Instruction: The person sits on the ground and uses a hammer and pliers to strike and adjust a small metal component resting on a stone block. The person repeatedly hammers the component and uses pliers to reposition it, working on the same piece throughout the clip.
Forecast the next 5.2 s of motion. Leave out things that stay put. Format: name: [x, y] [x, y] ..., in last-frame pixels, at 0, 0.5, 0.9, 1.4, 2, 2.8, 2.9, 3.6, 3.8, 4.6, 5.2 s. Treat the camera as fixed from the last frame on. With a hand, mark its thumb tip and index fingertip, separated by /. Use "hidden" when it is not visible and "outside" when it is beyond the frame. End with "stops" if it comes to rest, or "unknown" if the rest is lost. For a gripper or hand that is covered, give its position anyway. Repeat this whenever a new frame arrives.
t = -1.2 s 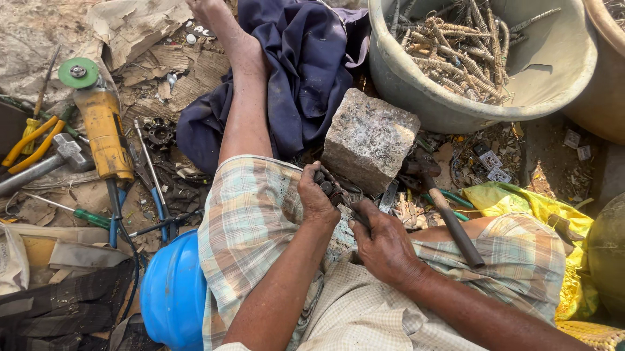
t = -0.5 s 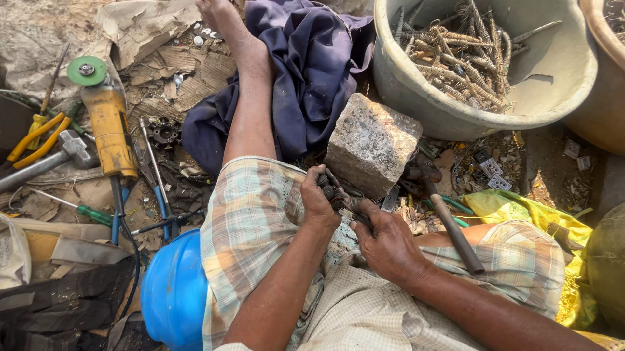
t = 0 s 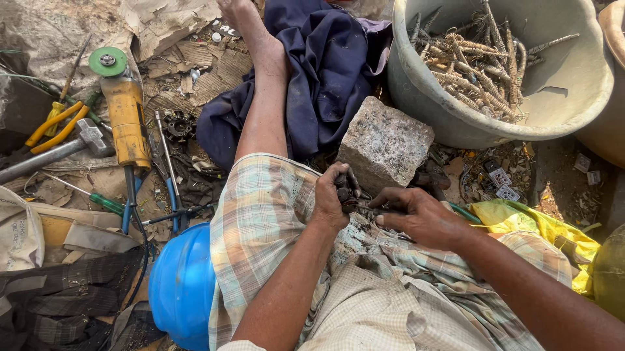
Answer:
small black motor component: [345, 190] [339, 190] [337, 185] [339, 186] [331, 178] [340, 181] [341, 181] [346, 178] [348, 176] [359, 203] [355, 215]
dark-handled pliers: [381, 210] [365, 218] [363, 215] [362, 210] [352, 204] [353, 197] [353, 196] [365, 188] [367, 187] [420, 235] outside
small tangle of copper wire: hidden hidden hidden hidden hidden hidden hidden hidden hidden [387, 200] outside
left hand: [343, 167]/[345, 173] [331, 165]/[335, 172] [322, 162]/[328, 168] [329, 162]/[333, 170] [315, 156]/[321, 164] [327, 158]/[332, 166] [324, 155]/[333, 164] [329, 153]/[334, 167] [331, 153]/[335, 166] [361, 164]/[370, 182] [361, 183]/[369, 208]
right hand: [376, 222]/[367, 210] [361, 223]/[361, 212] [355, 221]/[357, 209] [363, 218]/[361, 201] [346, 209]/[353, 195] [353, 190]/[352, 177] [356, 189]/[351, 177] [364, 177]/[360, 168] [365, 177]/[362, 169] [389, 206]/[383, 205] outside

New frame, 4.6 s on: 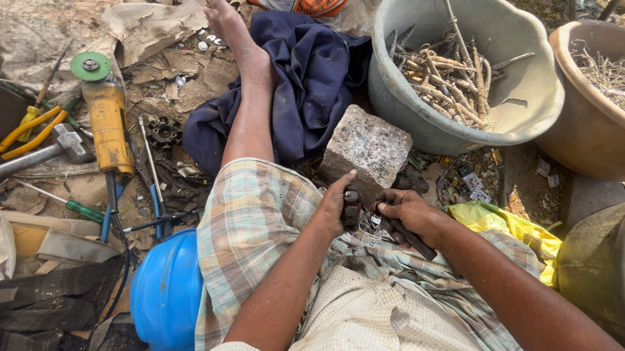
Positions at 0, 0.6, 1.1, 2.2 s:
small black motor component: [351, 208] [346, 219] [343, 221] [340, 204]
dark-handled pliers: [407, 235] outside hidden [374, 240]
small tangle of copper wire: [377, 204] outside hidden hidden
left hand: [351, 171]/[360, 187] [351, 189]/[360, 212] [350, 192]/[359, 216] [340, 178]/[347, 187]
right hand: [379, 209]/[373, 209] outside outside [375, 241]/[366, 230]

